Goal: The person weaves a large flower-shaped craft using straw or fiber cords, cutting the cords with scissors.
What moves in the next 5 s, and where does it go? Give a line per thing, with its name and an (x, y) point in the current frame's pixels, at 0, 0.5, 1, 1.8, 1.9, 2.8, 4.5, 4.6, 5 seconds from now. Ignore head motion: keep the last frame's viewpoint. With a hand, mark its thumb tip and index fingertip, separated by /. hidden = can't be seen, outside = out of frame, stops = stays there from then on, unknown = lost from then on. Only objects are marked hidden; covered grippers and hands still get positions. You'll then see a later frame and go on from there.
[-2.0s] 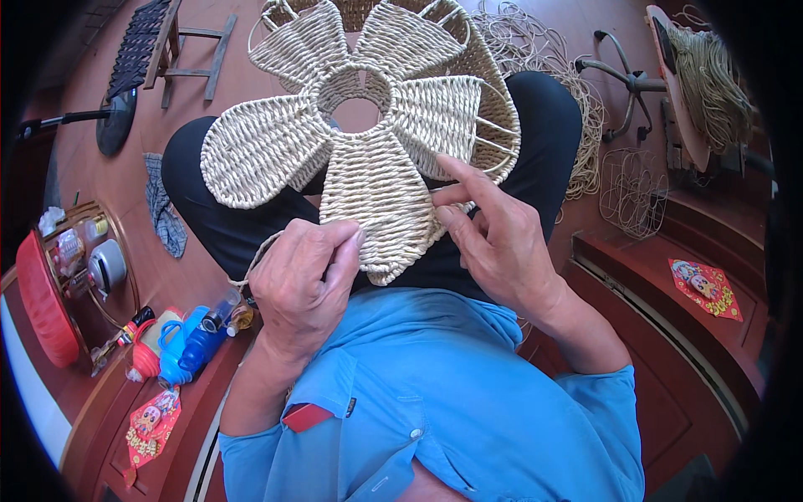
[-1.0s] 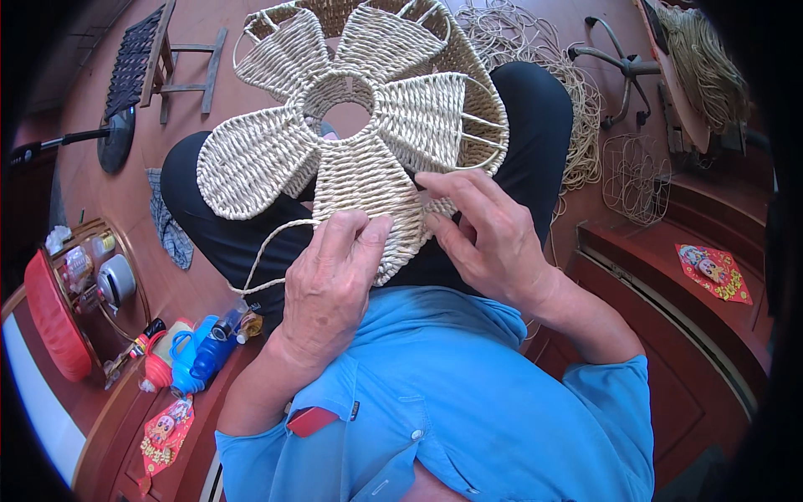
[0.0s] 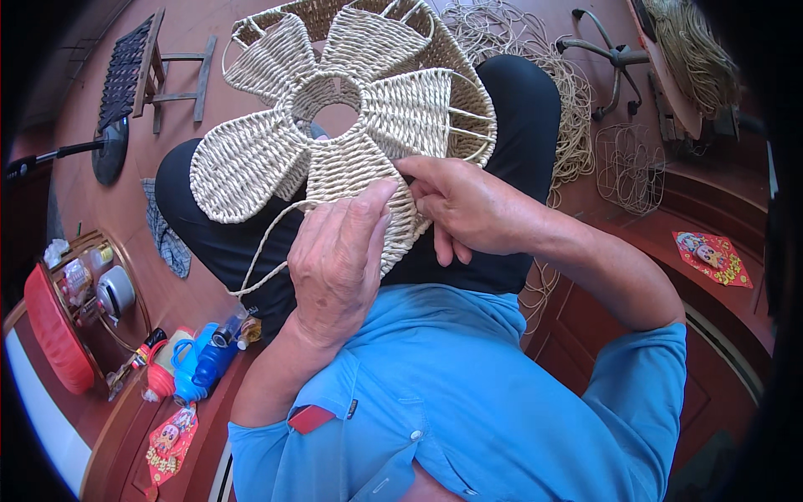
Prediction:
straw weaving cord: (267, 232) (269, 227) (274, 225) (280, 157) (372, 108) (503, 117) (341, 77) (341, 76) (332, 87)
left hand: (377, 216)/(392, 182) (370, 223)/(388, 184) (382, 212)/(402, 177) (55, 215)/(57, 160) unknown
right hand: (424, 204)/(391, 181) (423, 206)/(393, 172) (423, 203)/(395, 177) (489, 140)/(454, 92) (567, 92)/(545, 68) (625, 108)/(624, 115) (447, 223)/(436, 180) (445, 222)/(434, 179) (421, 208)/(412, 188)

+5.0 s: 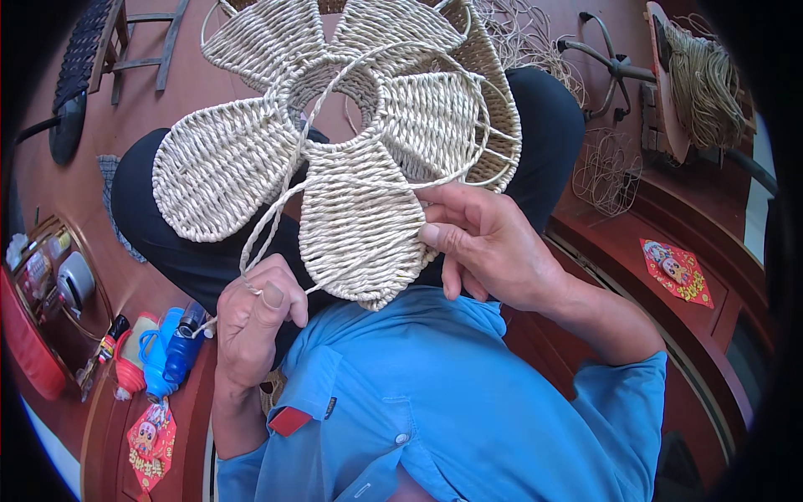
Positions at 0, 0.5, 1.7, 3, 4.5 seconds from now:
straw weaving cord: (339, 75) (336, 75) (356, 60) (365, 64) (354, 82)
left hand: (275, 282)/(296, 319) (235, 247)/(283, 281) (350, 270)/(369, 240) (357, 248)/(395, 214) (339, 263)/(359, 240)
right hand: (425, 226)/(411, 196) (418, 228)/(397, 203) (403, 226)/(382, 219) (405, 231)/(385, 230) (391, 247)/(380, 242)

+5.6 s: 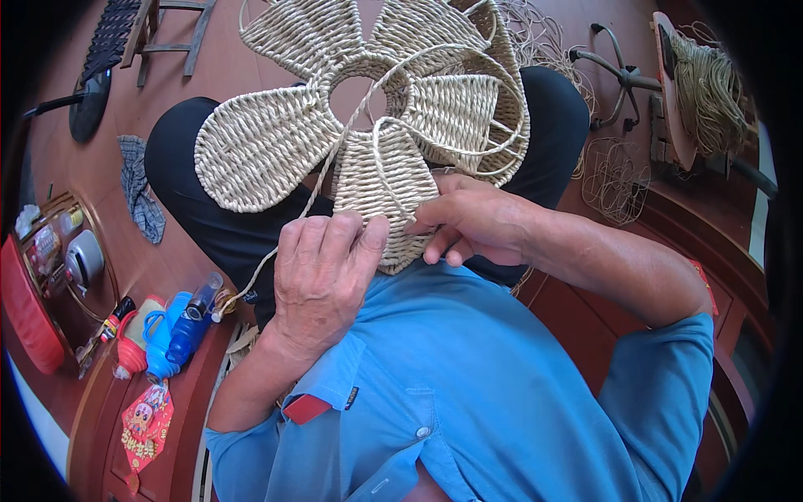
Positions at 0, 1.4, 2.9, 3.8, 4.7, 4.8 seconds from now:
left hand: (364, 245)/(379, 218) (363, 243)/(378, 215) (366, 232)/(379, 213) (373, 227)/(382, 215) (354, 242)/(365, 227) (350, 247)/(353, 233)

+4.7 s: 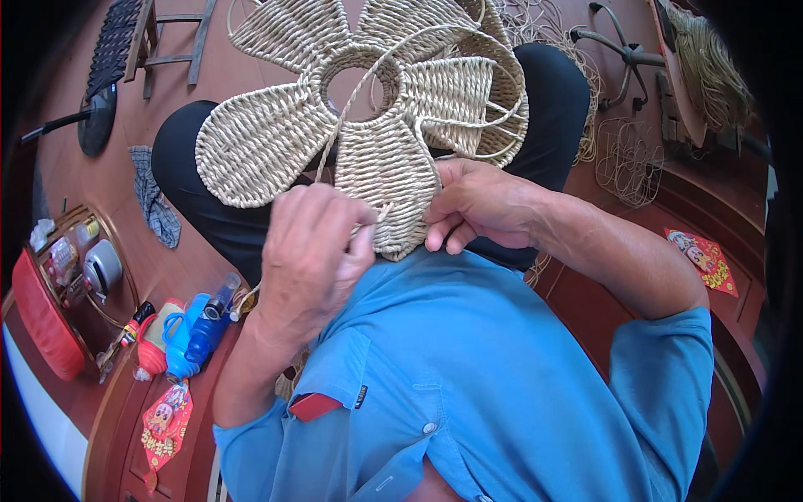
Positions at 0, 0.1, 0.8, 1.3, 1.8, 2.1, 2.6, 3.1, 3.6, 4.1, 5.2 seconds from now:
straw weaving cord: (374, 67) (374, 66) (372, 58) (402, 279) (361, 266) (232, 249) (268, 258) (249, 273) (259, 273) (262, 272) (270, 268)
left hand: (358, 231)/(367, 215) (354, 237)/(356, 223) (378, 233)/(364, 235) (199, 246)/(209, 227) (220, 250)/(216, 241) (120, 285)/(122, 277) (132, 283)/(125, 275) (343, 218)/(348, 202) (369, 215)/(379, 200) (380, 198)/(383, 190) (385, 211)/(396, 194)
right hand: (424, 213)/(405, 206) (423, 213)/(402, 207) (423, 214)/(405, 206) (422, 218)/(399, 209) (422, 214)/(394, 186) (421, 215)/(392, 183) (422, 206)/(393, 180) (416, 203)/(392, 186) (411, 198)/(389, 182) (412, 203)/(394, 158) (406, 201)/(396, 151)

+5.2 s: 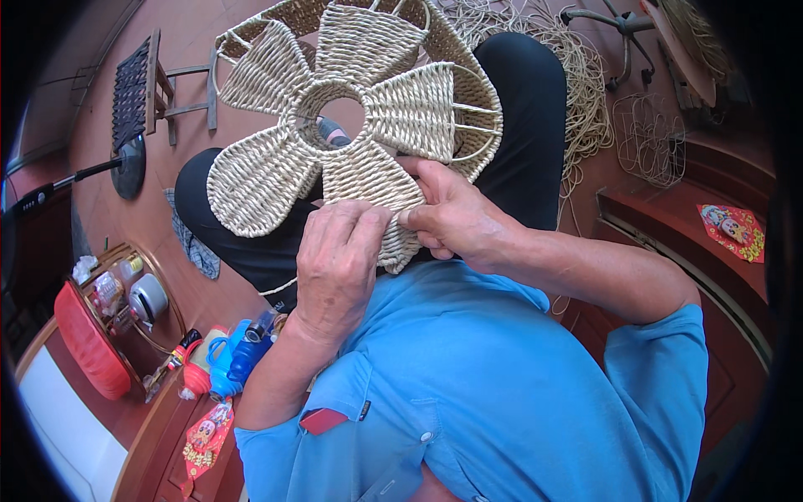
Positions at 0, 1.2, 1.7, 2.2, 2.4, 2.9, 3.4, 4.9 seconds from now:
woven straw flower craft: (341, 133) (345, 134) (338, 140) (342, 140) (329, 143) (323, 148) (331, 144) (331, 138)
straw weaving cord: (277, 289) (265, 292) (332, 241) (337, 237) (337, 236) (339, 231) (346, 230) (235, 230)
left hand: (379, 229)/(385, 212) (378, 225)/(383, 207) (327, 240)/(318, 235) (331, 237)/(326, 229) (328, 237)/(326, 230) (332, 237)/(329, 232) (337, 235)/(334, 231) (168, 239)/(169, 243)
right hand: (401, 218)/(391, 171) (402, 211)/(382, 204) (405, 211)/(388, 207) (398, 209)/(397, 189) (418, 212)/(409, 166) (413, 219)/(393, 211) (409, 216)/(396, 208) (364, 221)/(355, 211)

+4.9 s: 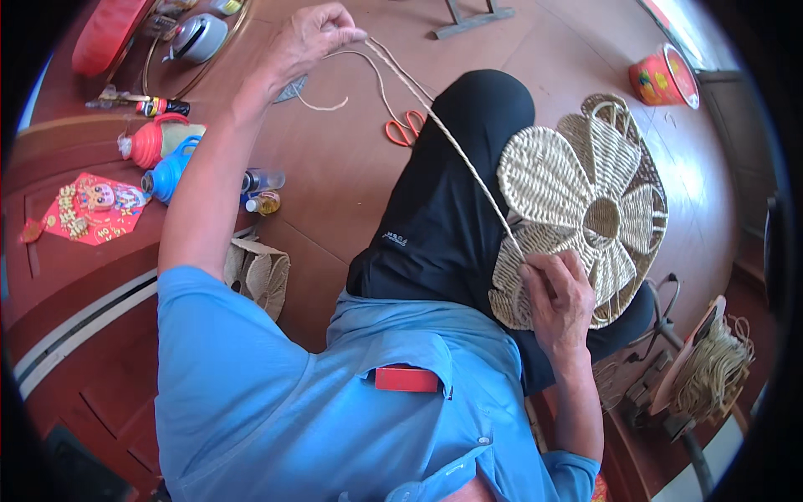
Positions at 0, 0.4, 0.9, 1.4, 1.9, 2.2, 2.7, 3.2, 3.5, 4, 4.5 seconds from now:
woven straw flower craft: (587, 223) (584, 211) (587, 217) (586, 213) (599, 209) (605, 222) stops
straw weaving cord: (445, 136) (442, 204) (446, 230) (437, 232) (470, 209) (488, 191) (498, 180) (500, 199) (502, 207) (513, 204) (511, 208)
orange-handled scissors: (408, 132) (408, 132) (409, 121) (383, 104) (342, 80) (277, 48) (464, 262) (501, 258) (521, 263) (532, 264) (528, 263)
left hand: (360, 38)/(345, 38) (343, 148)/(345, 152) (412, 141)/(416, 136) (402, 145)/(409, 134) (379, 136)/(379, 135) (308, 62)/(296, 66) (403, 257)/(418, 241) (423, 236)/(464, 217) (452, 228)/(485, 214) (467, 223)/(495, 207) (473, 218)/(490, 208)
right hand: (527, 269)/(532, 260) (534, 268)/(541, 268) (532, 280)/(542, 282) (519, 284)/(528, 281) (519, 265)/(525, 261) (523, 249)/(526, 245) (534, 230)/(534, 229) (527, 247)/(523, 237) stops

